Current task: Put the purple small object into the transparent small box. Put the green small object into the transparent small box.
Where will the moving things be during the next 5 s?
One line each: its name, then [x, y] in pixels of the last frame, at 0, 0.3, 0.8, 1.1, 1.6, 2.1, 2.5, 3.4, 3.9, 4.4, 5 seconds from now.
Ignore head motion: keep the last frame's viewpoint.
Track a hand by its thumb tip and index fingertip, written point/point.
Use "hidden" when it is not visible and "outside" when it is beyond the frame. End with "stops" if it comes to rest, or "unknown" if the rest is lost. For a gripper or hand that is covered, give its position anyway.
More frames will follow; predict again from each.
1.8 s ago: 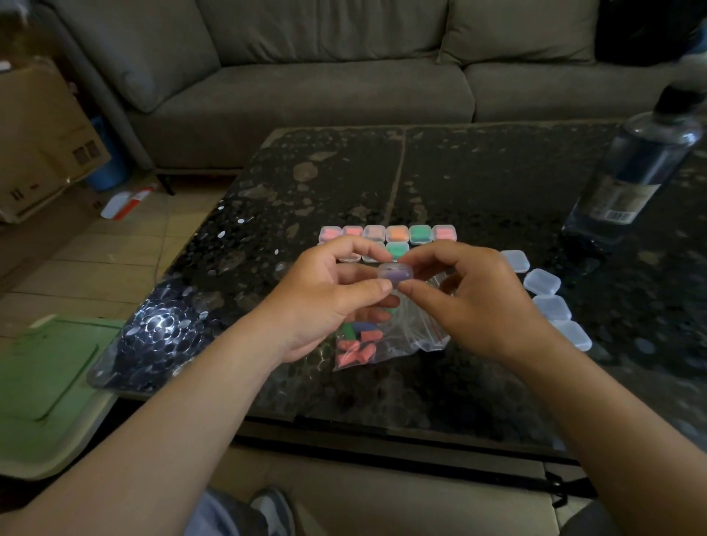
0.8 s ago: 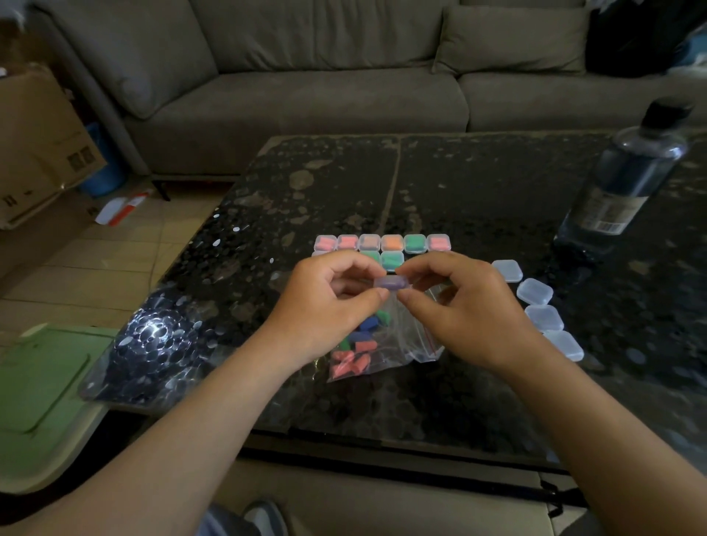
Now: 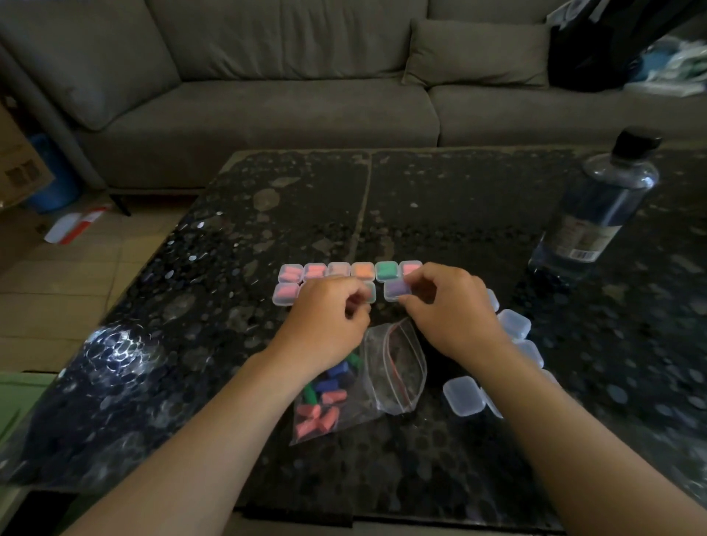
small clear hinged box: hidden hidden hidden hidden hidden [479, 361] [471, 355] [430, 314] [395, 316] [387, 327] [383, 332]
left hand: [366, 303]/[375, 293] [368, 309]/[378, 305] [369, 312]/[379, 311] [369, 314]/[379, 315] [370, 312]/[382, 314] [397, 310]/[406, 310] [434, 336]/[443, 326] [413, 311]/[423, 305] [385, 324]/[387, 308] [377, 333]/[385, 303] [354, 290]/[373, 279]
right hand: [404, 293]/[402, 282] [401, 297]/[398, 287] [398, 297]/[393, 287] [395, 295]/[391, 284] [395, 294]/[394, 284] [461, 306]/[443, 299] [465, 348]/[451, 318] [421, 312]/[419, 284] [392, 325]/[386, 296] [380, 339]/[377, 303] [391, 345]/[368, 311]

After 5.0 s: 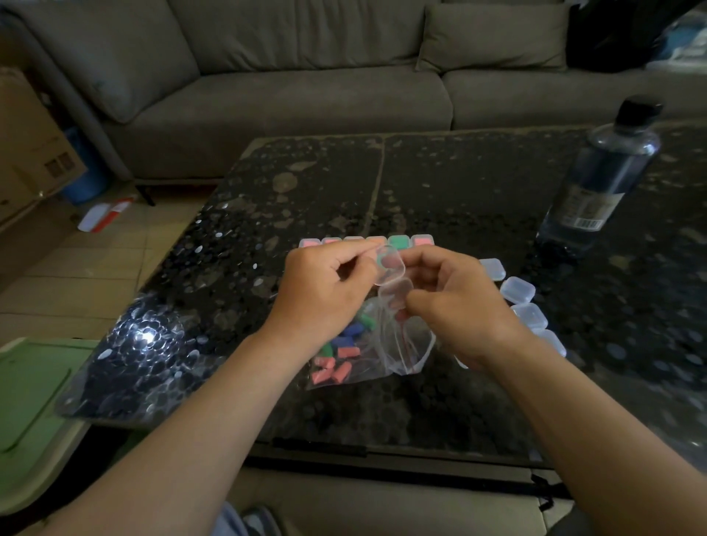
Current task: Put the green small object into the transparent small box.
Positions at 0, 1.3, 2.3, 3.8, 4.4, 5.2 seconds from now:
small clear hinged box: [394, 287] [330, 316] [338, 321] [372, 303] [352, 307] [333, 301]
green foam earplug: hidden hidden hidden [376, 302] [358, 300] [337, 297]
left hand: [369, 251]/[386, 241] [328, 304]/[331, 278] [338, 307]/[341, 277] [369, 294]/[374, 267] [347, 300]/[352, 264] [334, 292]/[329, 268]
right hand: [402, 302]/[381, 269] [384, 321]/[380, 336] [383, 326]/[379, 318] [383, 303]/[367, 274] [409, 293]/[398, 282] [390, 325]/[393, 349]

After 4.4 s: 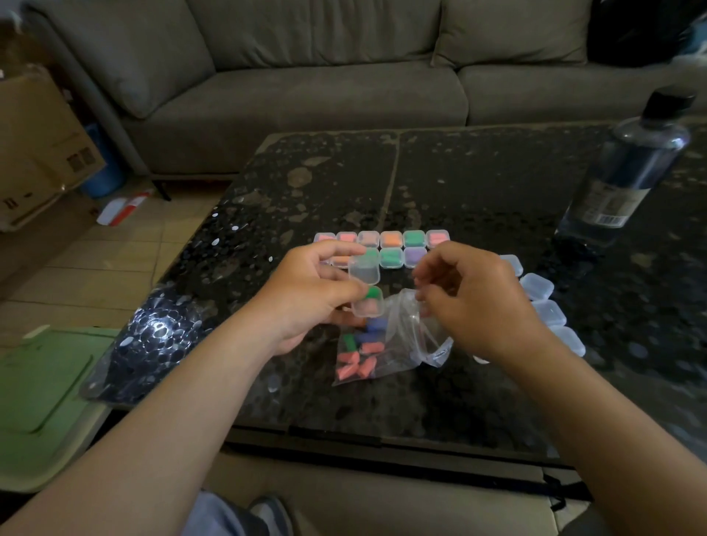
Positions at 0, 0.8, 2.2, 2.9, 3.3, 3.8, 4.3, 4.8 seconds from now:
small clear hinged box: [368, 300] [348, 294] [357, 298] [359, 294] [362, 292] [360, 286] [356, 264] [375, 285]
clear zip bag of colorful earplugs: [389, 339] [383, 339] [376, 340] [375, 337] [380, 329] [376, 321] [377, 317] [375, 332]
green foam earplug: [373, 293] [352, 290] [362, 296] [364, 293] [365, 289] [363, 282] [359, 257] [379, 279]
green foam earplug: hidden hidden hidden hidden hidden hidden [397, 310] [397, 340]
left hand: [363, 293]/[368, 258] [349, 285]/[344, 262] [359, 292]/[356, 266] [358, 289]/[359, 267] [362, 287]/[364, 264] [356, 281]/[357, 263] [347, 256]/[339, 228] [369, 275]/[365, 248]
right hand: [426, 286]/[414, 276] [405, 319]/[409, 342] [384, 320]/[391, 327] [377, 316]/[385, 321] [379, 312]/[377, 303] [394, 301]/[400, 307] [409, 311]/[398, 304] [404, 331]/[401, 334]

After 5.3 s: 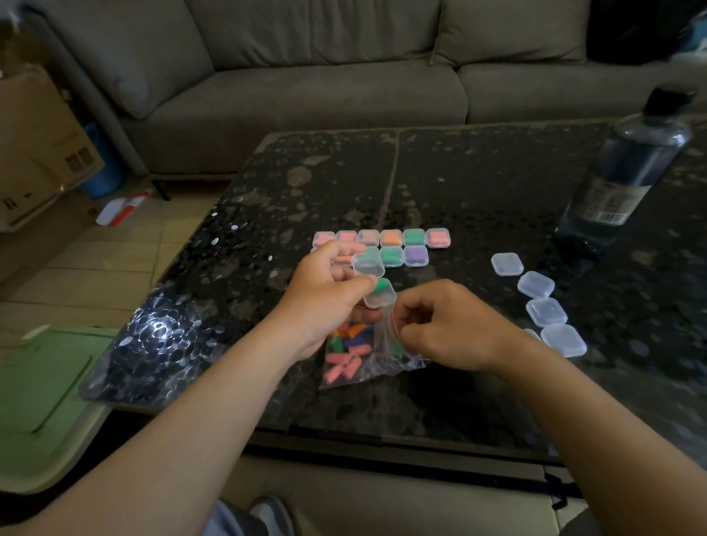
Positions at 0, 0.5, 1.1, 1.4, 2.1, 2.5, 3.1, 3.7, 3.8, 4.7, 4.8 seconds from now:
small clear hinged box: [378, 291] [380, 298] [388, 291] [383, 285] [386, 274] [396, 272] [395, 275] [415, 262] [437, 256] [446, 254] [445, 255]
green foam earplug: [381, 284] [384, 292] [394, 286] [390, 279] [390, 272] [398, 270] [395, 273] [415, 260] [436, 254] [445, 252] [444, 253]
green foam earplug: [397, 348] [411, 300] [394, 292] [388, 290] [392, 276] [398, 274] [395, 277] [415, 264] [436, 259] [444, 256] [444, 257]
left hand: [376, 281]/[369, 253] [378, 287]/[377, 257] [388, 285]/[379, 253] [383, 281]/[375, 247] [384, 281]/[383, 246] [389, 282]/[395, 267] [386, 278]/[393, 267] [395, 266]/[406, 246] [400, 262]/[412, 239] [429, 261]/[438, 243] [425, 258]/[435, 241]
right hand: [402, 332]/[397, 341] [420, 289]/[414, 293] [387, 303]/[402, 295] [400, 296]/[395, 293] [395, 297]/[400, 279] [397, 283]/[398, 253] [402, 282]/[397, 266] [432, 266]/[430, 249] [447, 260]/[445, 244] [455, 264]/[445, 252] [455, 266]/[443, 252]

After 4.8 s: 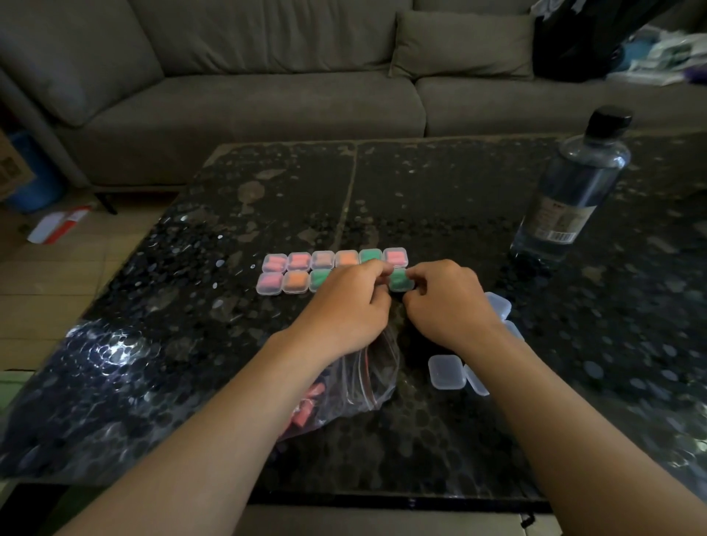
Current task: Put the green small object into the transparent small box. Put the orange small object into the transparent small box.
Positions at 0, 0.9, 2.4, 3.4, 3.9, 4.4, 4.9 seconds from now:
small clear hinged box: [446, 371] [446, 371] [441, 355] [382, 291] [368, 292] stops
left hand: [381, 282]/[391, 263] [367, 289]/[385, 281] [442, 371]/[435, 351] [376, 305]/[389, 280] [378, 312]/[375, 273] [359, 298]/[363, 294] [368, 307]/[371, 296]
right hand: [412, 289]/[400, 273] [405, 294]/[400, 269] [443, 304]/[426, 296] [387, 304]/[382, 296] [386, 294]/[376, 287] [372, 302]/[366, 287] [361, 310]/[365, 289]

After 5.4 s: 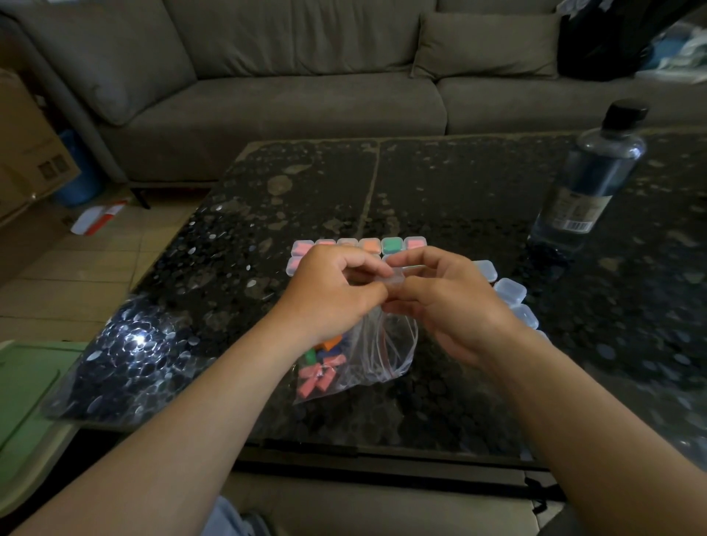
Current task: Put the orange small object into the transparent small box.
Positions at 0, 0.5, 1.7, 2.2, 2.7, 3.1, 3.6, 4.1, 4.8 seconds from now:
small clear hinged box: [392, 281] [376, 282] [331, 312] [340, 310] [344, 312] [345, 294] [354, 306] [359, 311] [362, 311]
orange foam earplug: hidden [333, 341] [333, 341] [344, 345] [346, 343] [361, 332] [381, 316] [372, 298] [363, 308]
left hand: [393, 284]/[401, 273] [357, 253]/[370, 251] [324, 301]/[328, 282] [332, 302]/[335, 282] [336, 305]/[339, 283] [336, 291]/[339, 274] [348, 300]/[350, 277] [353, 300]/[361, 277] [362, 305]/[362, 272]
right hand: [383, 291]/[384, 266] [375, 305]/[373, 262] [375, 324]/[378, 348] [364, 338]/[359, 340] [359, 337]/[364, 342] [361, 331]/[368, 331] [388, 318]/[384, 311] [381, 303]/[381, 300] [376, 302]/[371, 301]

